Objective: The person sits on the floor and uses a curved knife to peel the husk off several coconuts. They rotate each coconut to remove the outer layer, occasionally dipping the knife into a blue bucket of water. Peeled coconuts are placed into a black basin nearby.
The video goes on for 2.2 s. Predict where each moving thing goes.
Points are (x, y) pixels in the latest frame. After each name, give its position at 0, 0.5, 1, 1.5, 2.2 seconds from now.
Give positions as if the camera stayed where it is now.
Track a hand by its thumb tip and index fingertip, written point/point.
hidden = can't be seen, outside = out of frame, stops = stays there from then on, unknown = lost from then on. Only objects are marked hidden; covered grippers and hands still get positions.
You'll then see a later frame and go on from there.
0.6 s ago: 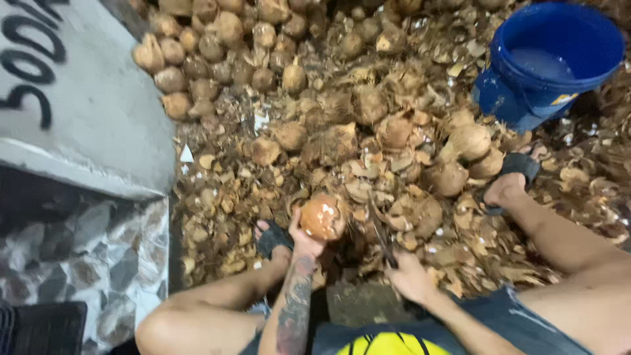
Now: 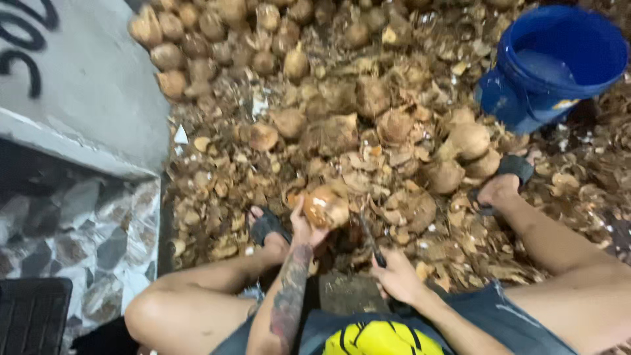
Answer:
partly peeled orange-brown coconut: (325, 208) (320, 219) (318, 221) (315, 223) (320, 217)
curved knife with dark handle: (371, 238) (417, 280) (389, 233) (360, 238) (458, 326)
left hand: (305, 201)/(328, 199) (304, 206)/(319, 205) (300, 203)/(318, 206) (303, 209)/(326, 214) (305, 203)/(319, 203)
right hand: (376, 280)/(381, 283) (381, 293)/(388, 300) (385, 278)/(390, 279) (376, 287)/(379, 285) (458, 238)/(462, 245)

